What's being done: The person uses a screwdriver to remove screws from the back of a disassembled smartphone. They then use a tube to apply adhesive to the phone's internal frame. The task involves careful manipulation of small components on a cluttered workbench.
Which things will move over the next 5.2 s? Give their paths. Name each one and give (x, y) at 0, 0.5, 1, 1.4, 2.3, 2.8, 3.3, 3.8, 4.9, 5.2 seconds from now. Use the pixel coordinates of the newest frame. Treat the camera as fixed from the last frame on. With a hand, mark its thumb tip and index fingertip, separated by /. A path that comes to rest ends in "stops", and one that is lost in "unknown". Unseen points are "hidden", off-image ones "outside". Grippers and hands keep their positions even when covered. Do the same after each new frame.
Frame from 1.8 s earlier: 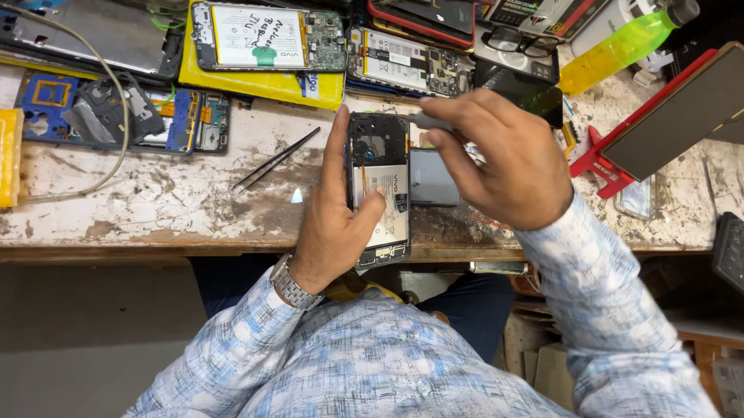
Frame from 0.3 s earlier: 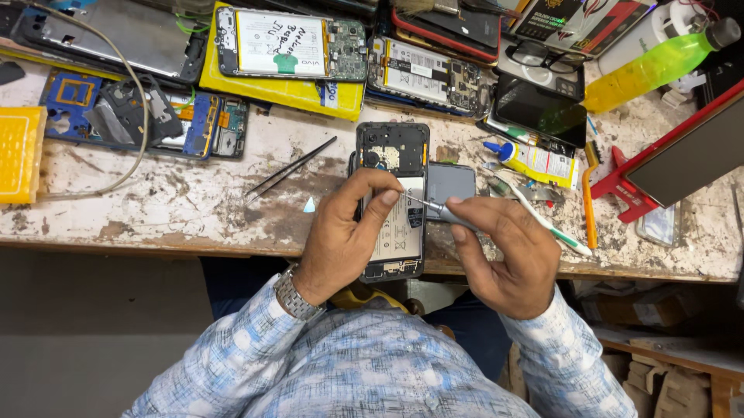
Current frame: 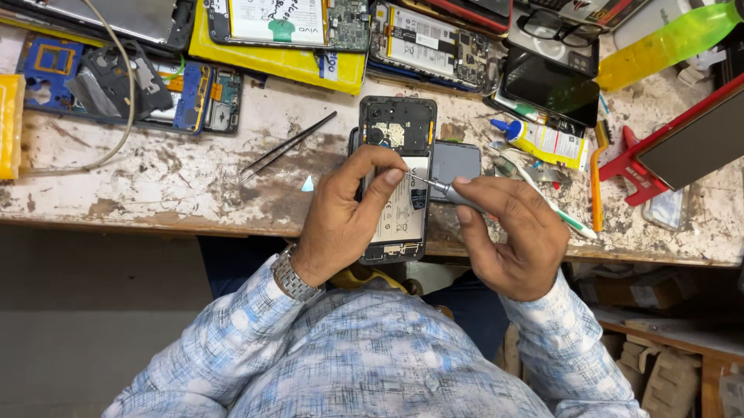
opened black Vivo smartphone with exposed battery: (396, 180) (396, 180) (396, 180) (396, 180) (408, 191) stops
silver precision screwdriver: (453, 193) (453, 193) (452, 191) (453, 191) (462, 135) (460, 135) (464, 130) (461, 135) (460, 136) (463, 130)
left hand: (397, 174)/(400, 170) (400, 174)/(403, 171) (400, 175)/(404, 171) (402, 175)/(405, 171) (408, 199)/(416, 148) (411, 198)/(419, 146) (411, 197)/(418, 146) (413, 194)/(418, 140) stops
right hand: (463, 203)/(466, 184) (464, 203)/(465, 185) (464, 203)/(464, 185) (465, 204)/(466, 187) (473, 147)/(468, 125) (476, 146)/(461, 126) (466, 148)/(469, 112) (459, 156)/(475, 126) (462, 157)/(479, 131) (463, 147)/(487, 132)

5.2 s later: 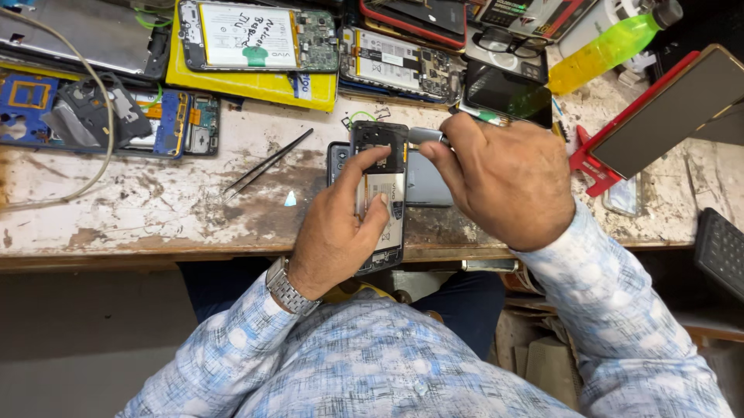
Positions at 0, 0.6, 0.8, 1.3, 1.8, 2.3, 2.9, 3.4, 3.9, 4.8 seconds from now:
silver precision screwdriver: (425, 136) (428, 129) (427, 130) (425, 131) (425, 132) (429, 136) (423, 136) (457, 144) (474, 185) (403, 114)
left hand: (382, 202)/(382, 150) (384, 198)/(383, 145) (382, 201)/(382, 150) (383, 202)/(382, 151) (379, 201)/(380, 152) (382, 205)/(382, 154) (384, 197)/(385, 145) (380, 200)/(386, 163) (374, 210)/(380, 200) (377, 200)/(344, 125)
right hand: (427, 152)/(448, 136) (421, 135)/(450, 125) (423, 146)/(452, 128) (419, 146)/(440, 121) (422, 149)/(440, 124) (427, 151)/(439, 124) (418, 154)/(427, 120) (455, 154)/(457, 131) (477, 194)/(491, 180) (413, 124)/(418, 110)

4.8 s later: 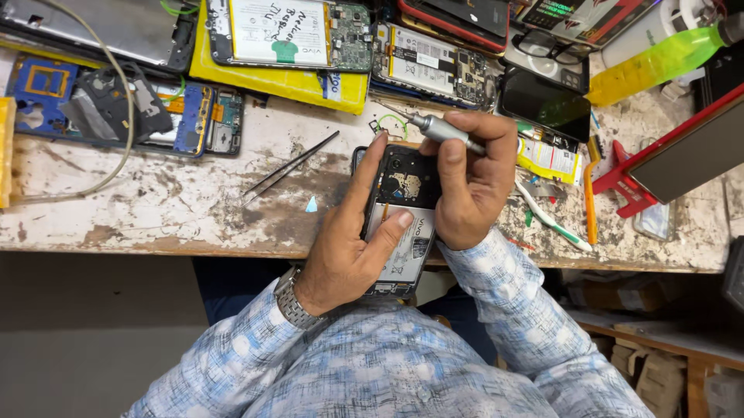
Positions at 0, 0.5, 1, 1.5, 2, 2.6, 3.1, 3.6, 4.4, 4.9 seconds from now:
silver precision screwdriver: (439, 129) (479, 146) (478, 172) (472, 174) (462, 168) (463, 168) stops
right hand: (450, 142)/(456, 126) (486, 154)/(497, 139) (485, 178)/(493, 173) (478, 181)/(487, 172) (474, 187)/(465, 170) (467, 186)/(474, 157) (466, 191)/(472, 160) (463, 190)/(482, 161) (468, 193)/(481, 163) (468, 186)/(486, 164)

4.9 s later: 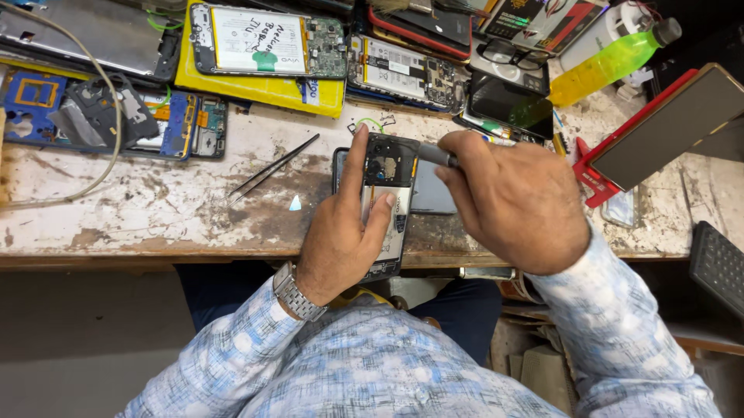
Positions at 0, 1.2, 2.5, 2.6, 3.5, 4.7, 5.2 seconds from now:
silver precision screwdriver: (434, 154) (433, 153) (444, 145) (439, 149) hidden hidden (414, 146)
left hand: (385, 200)/(355, 131) (386, 198)/(351, 124) (381, 194)/(347, 117) (378, 197)/(350, 120) (373, 192)/(345, 110) (374, 205)/(343, 130) (377, 193)/(342, 123)
right hand: (435, 170)/(450, 149) (427, 170)/(457, 159) (441, 170)/(454, 134) (435, 170)/(455, 150) (422, 166)/(417, 135) (438, 188)/(428, 157) (417, 156)/(423, 139)

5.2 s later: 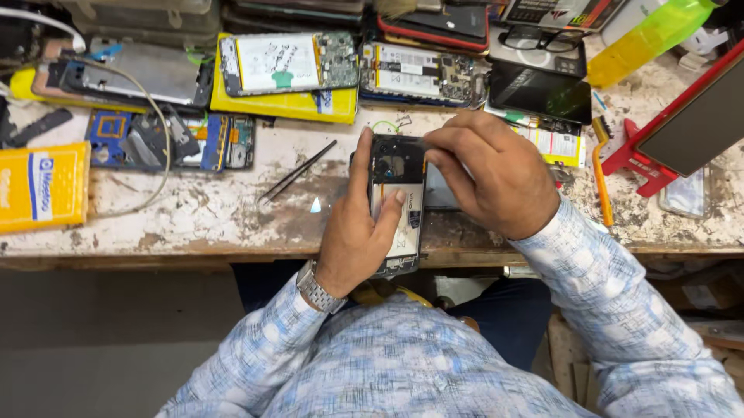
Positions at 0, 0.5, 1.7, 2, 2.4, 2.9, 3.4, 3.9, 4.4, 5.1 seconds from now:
opened black Vivo smartphone with exposed battery: (396, 204) (393, 204) (392, 206) (392, 204) (389, 204) (390, 213) (395, 223) (397, 224) (376, 211) (378, 211)
silver precision screwdriver: (427, 145) (436, 152) (431, 157) (437, 155) (443, 160) (448, 158) (452, 169) (453, 169) (474, 158) (447, 179)
left hand: (398, 195)/(360, 129) (395, 194)/(358, 126) (394, 198)/(358, 129) (394, 194)/(355, 130) (392, 192)/(371, 168) (390, 200)/(353, 138) (397, 194)/(369, 144) (401, 194)/(375, 146) (376, 179)/(345, 137) (386, 181)/(390, 161)
right hand: (432, 154)/(435, 137) (445, 156)/(449, 147) (421, 170)/(433, 142) (434, 165)/(440, 143) (439, 168)/(450, 151) (447, 167)/(454, 147) (455, 182)/(459, 158) (456, 181)/(462, 157) (476, 164)/(480, 145) (444, 184)/(449, 167)

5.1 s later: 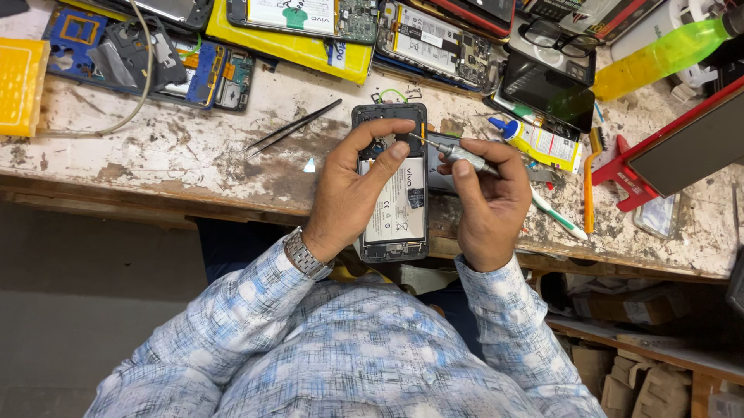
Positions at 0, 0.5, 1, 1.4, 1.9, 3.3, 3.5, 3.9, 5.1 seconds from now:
opened black Vivo smartphone with exposed battery: (391, 183) (391, 183) (391, 183) (391, 183) (391, 183) (339, 123) (340, 122) (344, 118) (349, 120)
silver precision screwdriver: (466, 158) (457, 161) (455, 164) (454, 166) (456, 165) (448, 210) (445, 209) (426, 216) (411, 213)
left hand: (405, 150)/(411, 128) (399, 145)/(404, 141) (399, 145)/(407, 143) (399, 145)/(409, 142) (396, 146)/(406, 121) (326, 109)/(354, 74) (329, 107)/(355, 73) (341, 105)/(360, 72) (351, 108)/(366, 78)
right hand: (462, 163)/(470, 145) (451, 169)/(461, 152) (450, 171)/(459, 157) (452, 175)/(460, 160) (454, 176)/(461, 162) (447, 215)/(455, 208) (445, 214)/(452, 207) (427, 224)/(432, 215) (413, 221)/(417, 210)

